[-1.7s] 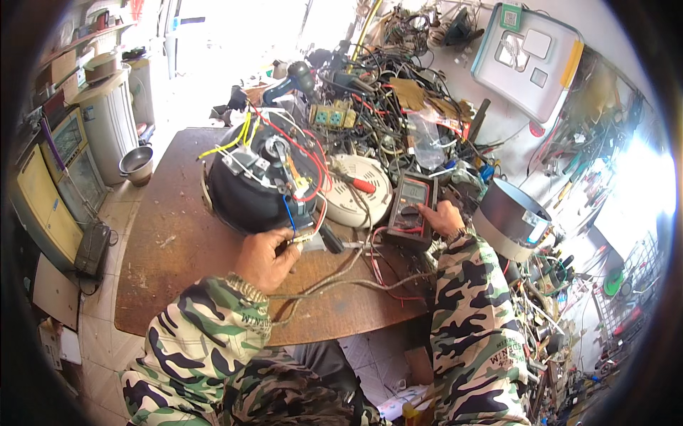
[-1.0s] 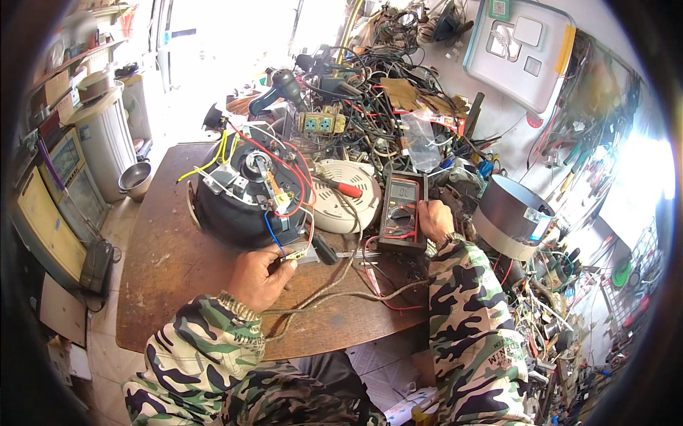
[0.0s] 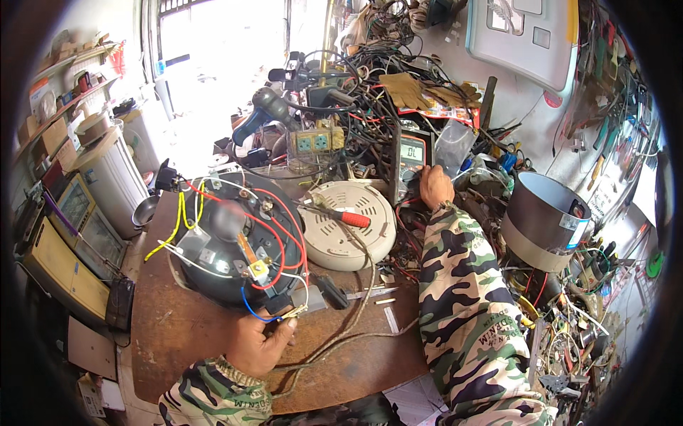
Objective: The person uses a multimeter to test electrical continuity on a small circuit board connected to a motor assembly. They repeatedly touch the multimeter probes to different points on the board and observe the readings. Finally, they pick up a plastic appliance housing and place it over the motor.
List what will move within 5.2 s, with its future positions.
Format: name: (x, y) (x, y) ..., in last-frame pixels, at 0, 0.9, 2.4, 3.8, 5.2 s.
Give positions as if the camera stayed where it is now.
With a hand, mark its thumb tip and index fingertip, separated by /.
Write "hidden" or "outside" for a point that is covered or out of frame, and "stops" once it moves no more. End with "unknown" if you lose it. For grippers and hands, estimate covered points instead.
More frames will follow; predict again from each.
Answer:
pair of red and black test probes: hidden (459, 293) (461, 271) (448, 255) (488, 289)
left hand: (293, 323)/(293, 310) (292, 308)/(294, 300) (383, 371)/(378, 352) (440, 263)/(442, 249) (485, 315)/(476, 275)
right hand: (426, 167)/(432, 177) (485, 298)/(488, 278) (451, 278)/(452, 267) (466, 266)/(469, 260) (523, 233)/(509, 260)

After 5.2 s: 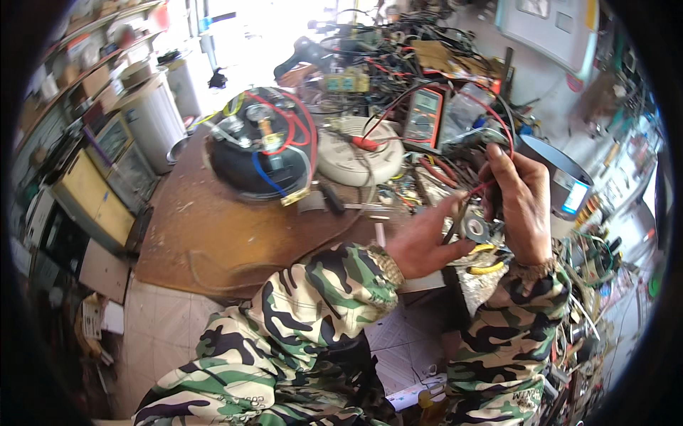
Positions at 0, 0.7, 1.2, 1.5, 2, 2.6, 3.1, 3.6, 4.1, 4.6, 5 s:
pair of red and black test probes: (467, 208) (361, 236) (397, 227) (392, 194) (356, 208) (349, 204) stops
left hand: (467, 243)/(461, 200) (325, 276)/(332, 263) (302, 207)/(302, 189) (302, 201)/(309, 196) (297, 204)/(306, 207) (297, 203)/(306, 209) (297, 205)/(305, 213) (293, 206)/(299, 215) stops
right hand: (495, 147)/(485, 176) (372, 213)/(369, 220) (379, 230)/(381, 229) (372, 196)/(372, 210) (334, 206)/(332, 203) (325, 199)/(322, 197) (324, 201)/(321, 197) (319, 204)/(316, 202) (319, 205)/(316, 203) (318, 203)/(316, 203) (322, 200)/(319, 202)

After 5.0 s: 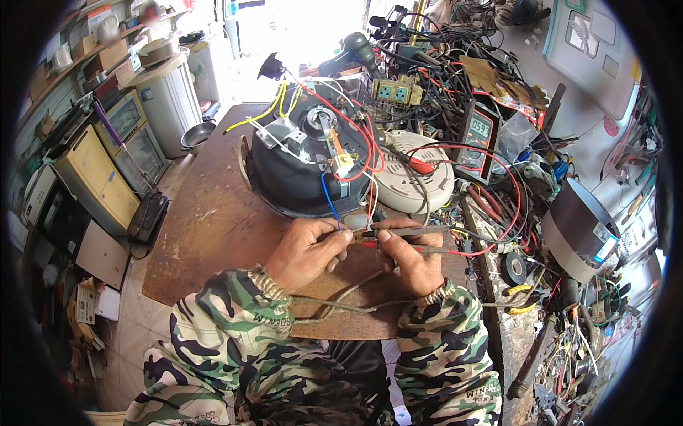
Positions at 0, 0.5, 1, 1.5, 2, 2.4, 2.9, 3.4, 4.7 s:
pair of red and black test probes: (409, 239) (417, 238) (420, 228) (440, 228) (439, 230) (439, 232) (416, 225) (413, 230) (416, 235)
left hand: (349, 234)/(351, 245) (348, 231)/(353, 239) (345, 229)/(351, 236) (333, 230)/(347, 236) (331, 229)/(344, 236) (331, 228)/(345, 236) (330, 230)/(344, 235) stops
right hand: (383, 233)/(376, 233) (404, 235)/(390, 233) (424, 207)/(413, 217) (426, 206)/(429, 209) (428, 203)/(432, 211) (444, 201)/(426, 209) (393, 218)/(401, 223) (397, 227)/(396, 227) (395, 244)/(398, 241)

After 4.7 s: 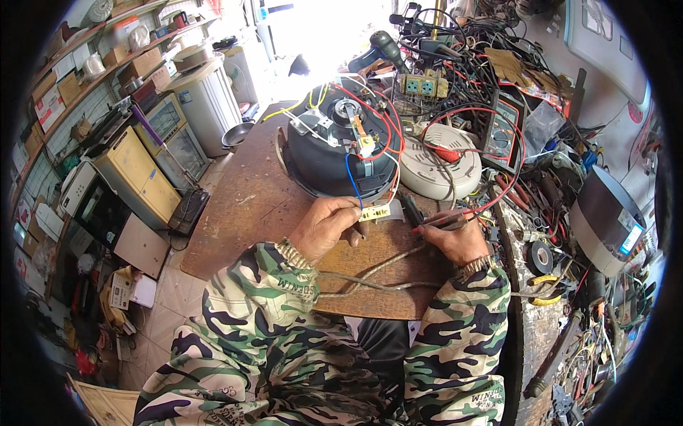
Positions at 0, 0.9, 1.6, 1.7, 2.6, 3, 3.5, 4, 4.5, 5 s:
pair of red and black test probes: (444, 220) (444, 214) (439, 213) (436, 217) (433, 222) (431, 212) (427, 214) (426, 211) (428, 212) (437, 210)
right hand: (423, 229)/(426, 227) (439, 209)/(425, 202) (435, 206)/(420, 204) (429, 208)/(415, 206) (415, 221)/(409, 218) (419, 203)/(406, 205) (414, 205)/(405, 205) (409, 211)/(399, 209) (406, 210)/(396, 209) (427, 202)/(413, 203)

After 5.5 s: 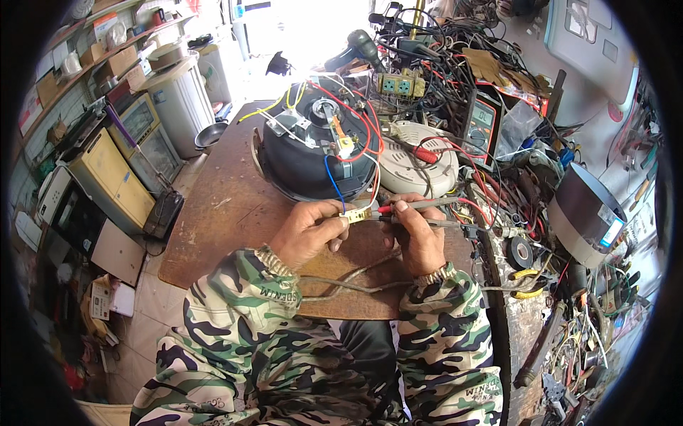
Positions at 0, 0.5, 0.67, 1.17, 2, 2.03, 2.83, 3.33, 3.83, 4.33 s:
pair of red and black test probes: (419, 212) (417, 213) (420, 212) (422, 210) (436, 190) (436, 190) (468, 163) stops
left hand: (345, 219)/(356, 222) (341, 218)/(354, 220) (340, 215)/(355, 217) (339, 217)/(350, 213) (339, 219)/(353, 217) (339, 219)/(352, 217) (342, 220)/(354, 218) (343, 221)/(356, 213) (345, 217)/(349, 203) (340, 213)/(345, 200)
right hand: (402, 203)/(389, 204) (400, 204)/(387, 205) (404, 203)/(389, 204) (404, 200)/(392, 202) (451, 185)/(416, 202) (450, 185)/(418, 201) (373, 227)/(368, 215) (382, 205)/(370, 203) (375, 199)/(367, 207) (370, 204)/(364, 197)

